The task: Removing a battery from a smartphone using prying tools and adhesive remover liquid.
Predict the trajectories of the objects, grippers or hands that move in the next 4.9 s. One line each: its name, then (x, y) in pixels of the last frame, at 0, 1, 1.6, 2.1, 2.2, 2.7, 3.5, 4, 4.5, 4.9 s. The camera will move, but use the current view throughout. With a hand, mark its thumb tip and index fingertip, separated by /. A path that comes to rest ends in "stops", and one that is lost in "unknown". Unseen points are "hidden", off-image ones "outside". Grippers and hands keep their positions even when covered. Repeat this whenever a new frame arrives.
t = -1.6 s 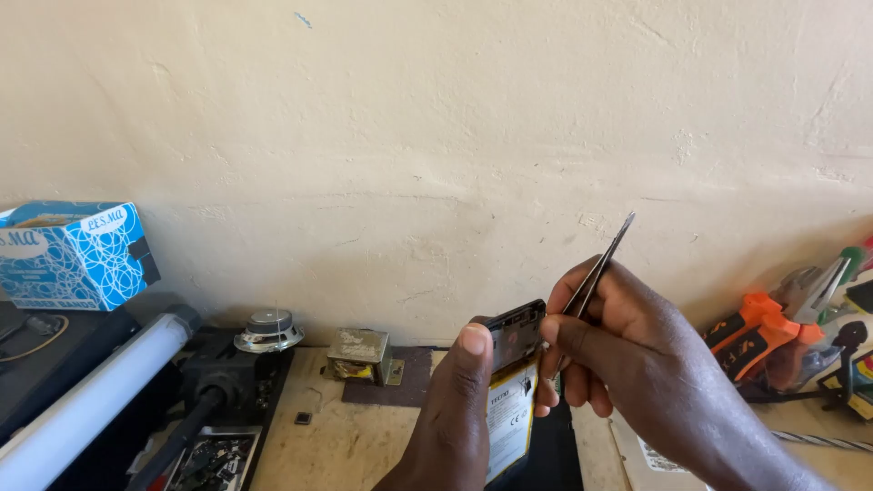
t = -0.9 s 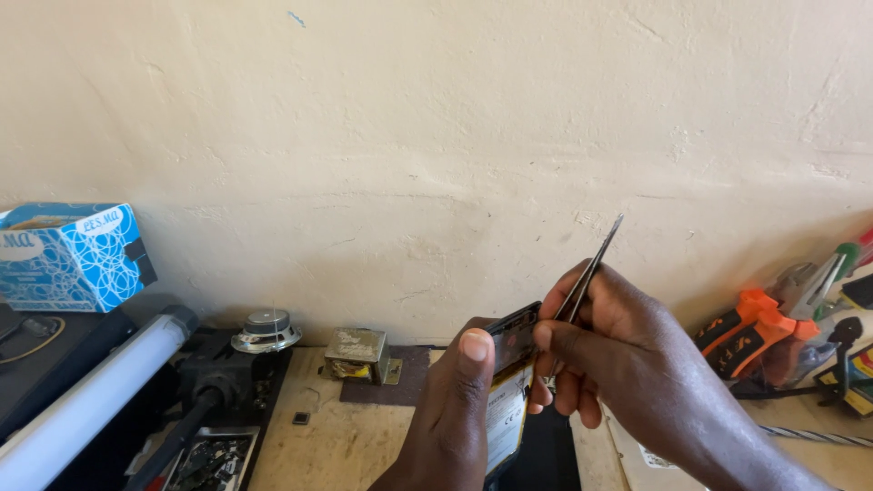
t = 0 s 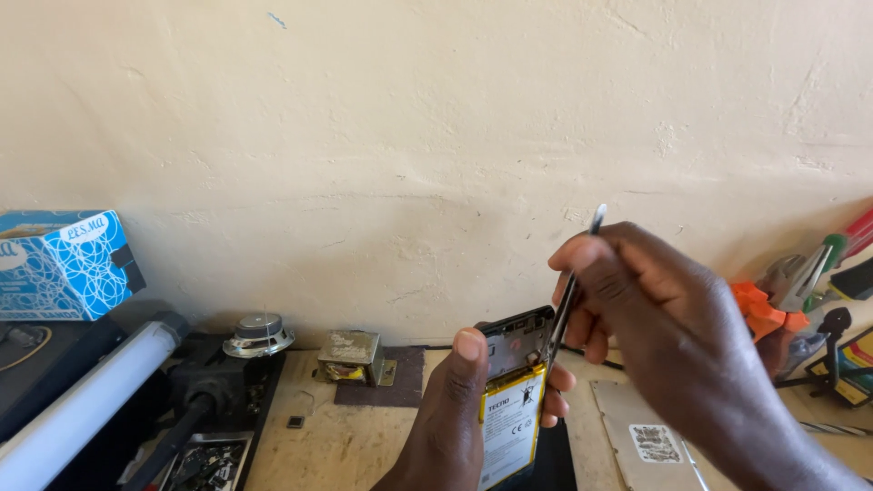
opened smartphone with yellow-edged battery: (516, 405) (525, 419) (526, 420) (510, 408) (503, 403) (505, 412) stops
metal tweezers: (572, 289) (582, 304) (584, 304) (579, 287) (582, 290) (584, 307) (565, 323) (551, 340) (564, 323) (565, 348)
left hand: (467, 335)/(563, 361) (477, 333)/(572, 380) (482, 334)/(576, 399) (460, 320)/(569, 360) (447, 319)/(559, 347) (441, 312)/(569, 362) (447, 303)/(543, 349) (453, 301)/(546, 331) (463, 300)/(541, 397) (454, 297)/(542, 351)
right hand: (578, 250)/(550, 283) (601, 217)/(573, 276) (604, 218)/(577, 275) (562, 270)/(556, 303) (567, 278)/(557, 305) (569, 300)/(557, 322) (536, 318)/(535, 329) (512, 338)/(522, 344) (533, 325)/(532, 342) (523, 340)/(518, 344)

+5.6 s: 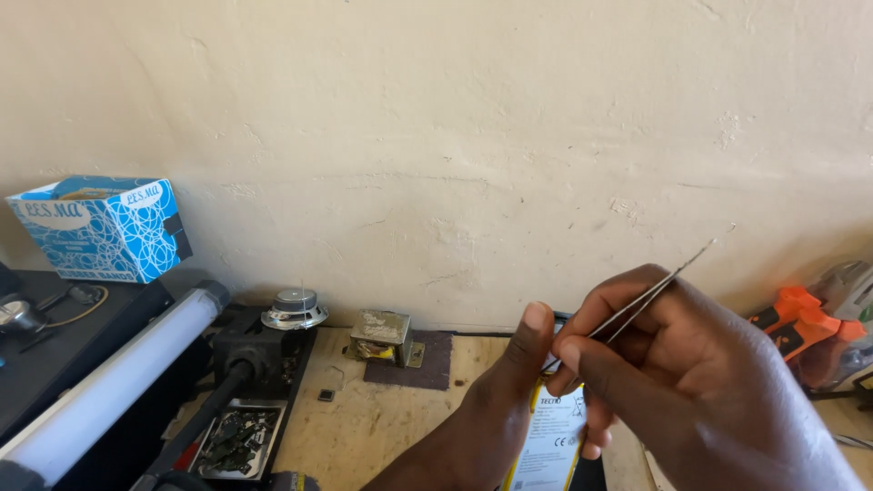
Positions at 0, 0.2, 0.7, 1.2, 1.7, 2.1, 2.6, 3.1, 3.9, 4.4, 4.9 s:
opened smartphone with yellow-edged battery: (552, 419) (558, 419) (550, 409) (546, 414) (550, 414) (550, 405) (547, 402) (544, 407) (540, 397) stops
metal tweezers: (629, 308) (632, 306) (640, 343) (633, 308) (641, 314) (651, 337) (655, 345) (641, 331) (636, 335) (650, 326) (641, 333)
left hand: (545, 298)/(584, 425) (537, 295)/(609, 426) (512, 288)/(576, 376) (524, 292)/(596, 428) (544, 303)/(592, 413) (519, 287)/(578, 414) (511, 287)/(587, 377) (533, 290)/(566, 401) (561, 316)/(595, 395) (526, 280)/(551, 379) (543, 287)/(554, 399)
right hand: (565, 351)/(573, 352) (566, 348)/(579, 347) (552, 340)/(561, 348) (564, 352)/(575, 353) (580, 356)/(581, 355) (564, 350)/(567, 357) (560, 348)/(568, 349) (563, 362)/(560, 370) (574, 366)/(565, 391) (563, 351)/(566, 355) (545, 315)/(541, 320)

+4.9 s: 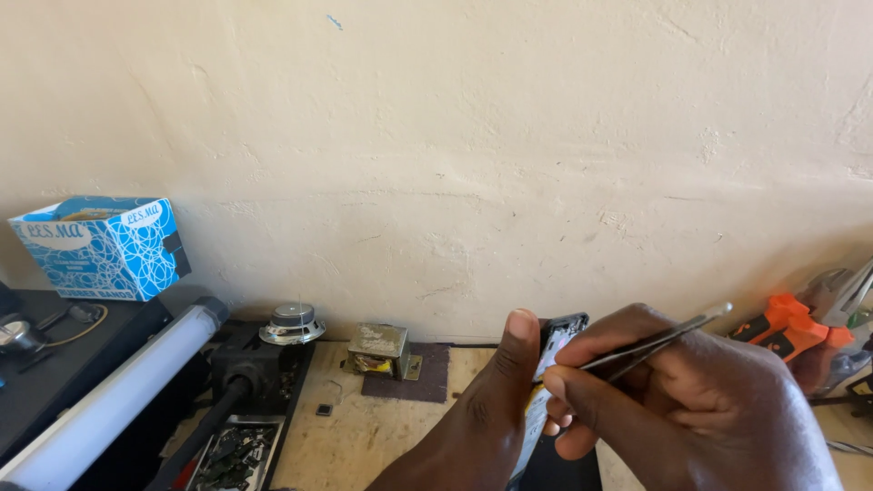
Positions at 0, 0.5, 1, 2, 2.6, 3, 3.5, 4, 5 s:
opened smartphone with yellow-edged battery: (536, 409) (549, 411) hidden hidden (548, 415) (535, 412) (537, 414) (540, 390) (542, 420)
metal tweezers: (633, 349) (631, 349) (637, 352) (642, 360) (634, 340) (645, 344) (638, 349) (614, 350) (606, 300)
left hand: (536, 305)/(550, 415) (544, 322)/(565, 415) (557, 334)/(577, 414) (572, 335)/(595, 421) (549, 313)/(577, 433) (504, 301)/(563, 417) (522, 311)/(581, 403) (526, 322)/(564, 388) (547, 326)/(598, 381)
right hand: (539, 332)/(536, 337) (539, 314)/(535, 321) (557, 314)/(553, 321) (570, 330)/(566, 341) (556, 337)/(554, 350) (533, 365)/(530, 380) (543, 370)/(540, 388) (546, 375)/(544, 394) (566, 316)/(567, 343)

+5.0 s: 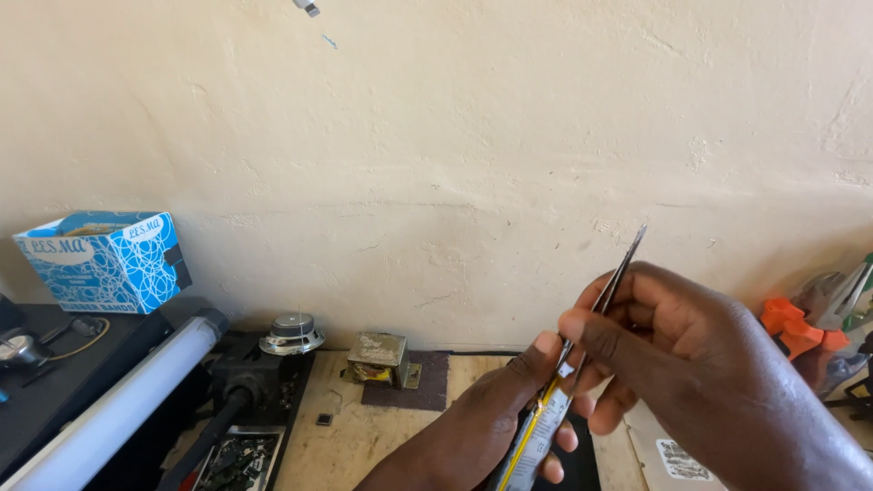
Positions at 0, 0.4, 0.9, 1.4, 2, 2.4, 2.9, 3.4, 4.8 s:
metal tweezers: (602, 303) (603, 309) (605, 310) (606, 310) (624, 300) (616, 303) (610, 321) (612, 328) (611, 307)
left hand: (544, 330)/(597, 384) (550, 330)/(591, 389) (546, 323)/(585, 398) (548, 325)/(590, 385) (535, 318)/(586, 410) (540, 320)/(583, 409) (552, 333)/(588, 409) (559, 339)/(580, 430) (535, 322)/(567, 410)
right hand: (563, 319)/(564, 346) (573, 326)/(570, 353) (577, 309)/(565, 341) (580, 322)/(575, 342) (596, 310)/(594, 320) (587, 303)/(576, 328) (581, 329)/(570, 355) (585, 340)/(580, 368) (593, 306)/(564, 329)

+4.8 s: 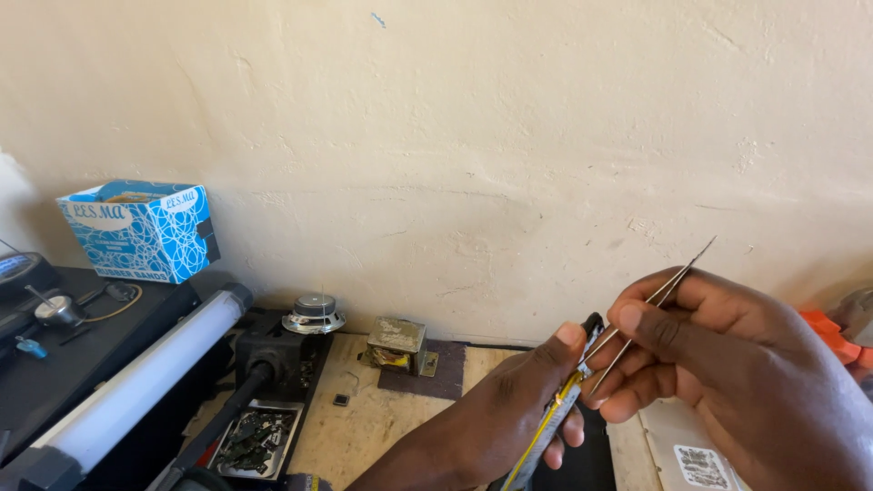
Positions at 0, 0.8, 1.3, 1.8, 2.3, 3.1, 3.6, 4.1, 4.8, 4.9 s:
opened smartphone with yellow-edged battery: (557, 413) (558, 422) (566, 426) (566, 432) (568, 436) (549, 418) (544, 425) (537, 429) (544, 435) (544, 436)
metal tweezers: (647, 308) (646, 315) (653, 320) (653, 328) (657, 331) (651, 330) (640, 343) (629, 356) (624, 367) (622, 368)
left hand: (569, 318)/(595, 408) (574, 328)/(609, 418) (579, 327)/(626, 421) (587, 337)/(602, 433) (591, 332)/(600, 444) (573, 316)/(629, 374) (578, 316)/(604, 412) (585, 324)/(599, 402) (591, 333)/(590, 412) (593, 334)/(586, 413)
right hand: (627, 306)/(595, 327) (620, 316)/(604, 340) (628, 316)/(605, 341) (621, 343)/(608, 362) (622, 353)/(606, 362) (606, 352)/(604, 362) (592, 375)/(578, 353) (585, 380)/(581, 396) (586, 390)/(581, 413) (587, 389)/(583, 421)

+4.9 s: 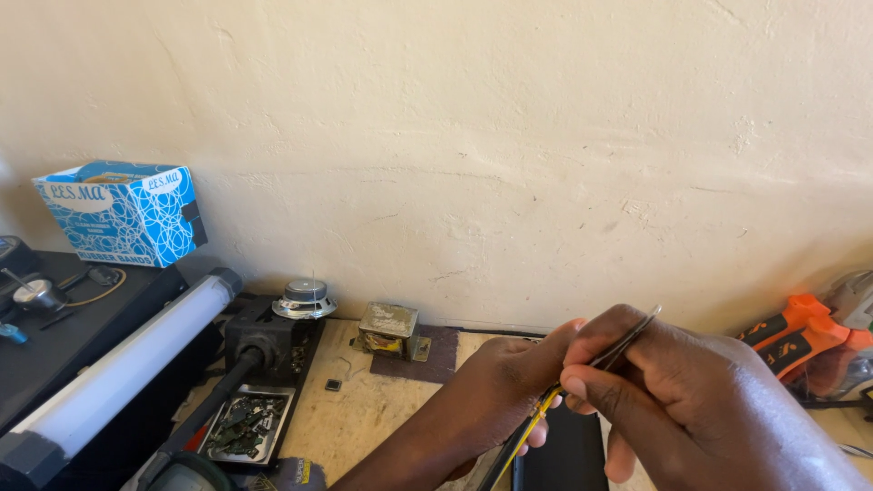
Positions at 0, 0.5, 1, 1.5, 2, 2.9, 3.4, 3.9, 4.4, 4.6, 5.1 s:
opened smartphone with yellow-edged battery: (535, 416) (533, 419) (518, 407) (512, 409) (511, 391) (540, 364) (539, 396) (532, 397) (527, 397) (519, 390) (483, 382)
metal tweezers: (614, 349) (612, 354) (603, 338) (626, 321) (672, 394) (613, 451) stops
thin grey prying card: (296, 476) (296, 476) (296, 476) (296, 476) (296, 476) (296, 476) (296, 476) (296, 476) (284, 455) (279, 446) (571, 327)
left hand: (585, 314)/(577, 394) (591, 322)/(550, 406) (562, 300)/(575, 373) (562, 296)/(569, 375) (513, 279)/(575, 332) (480, 303)/(532, 311) (475, 295)/(553, 333) (472, 295)/(548, 334) (466, 294)/(549, 335) (462, 292)/(542, 329) (453, 284)/(516, 311)
right hand: (578, 370)/(574, 402) (576, 372)/(576, 399) (557, 359)/(558, 378) (584, 342)/(580, 340) (651, 395)/(648, 346) (358, 434)/(367, 429) outside/(321, 477) outside/(302, 474) outside/(282, 481) (279, 487)/(297, 470) (636, 302)/(598, 294)

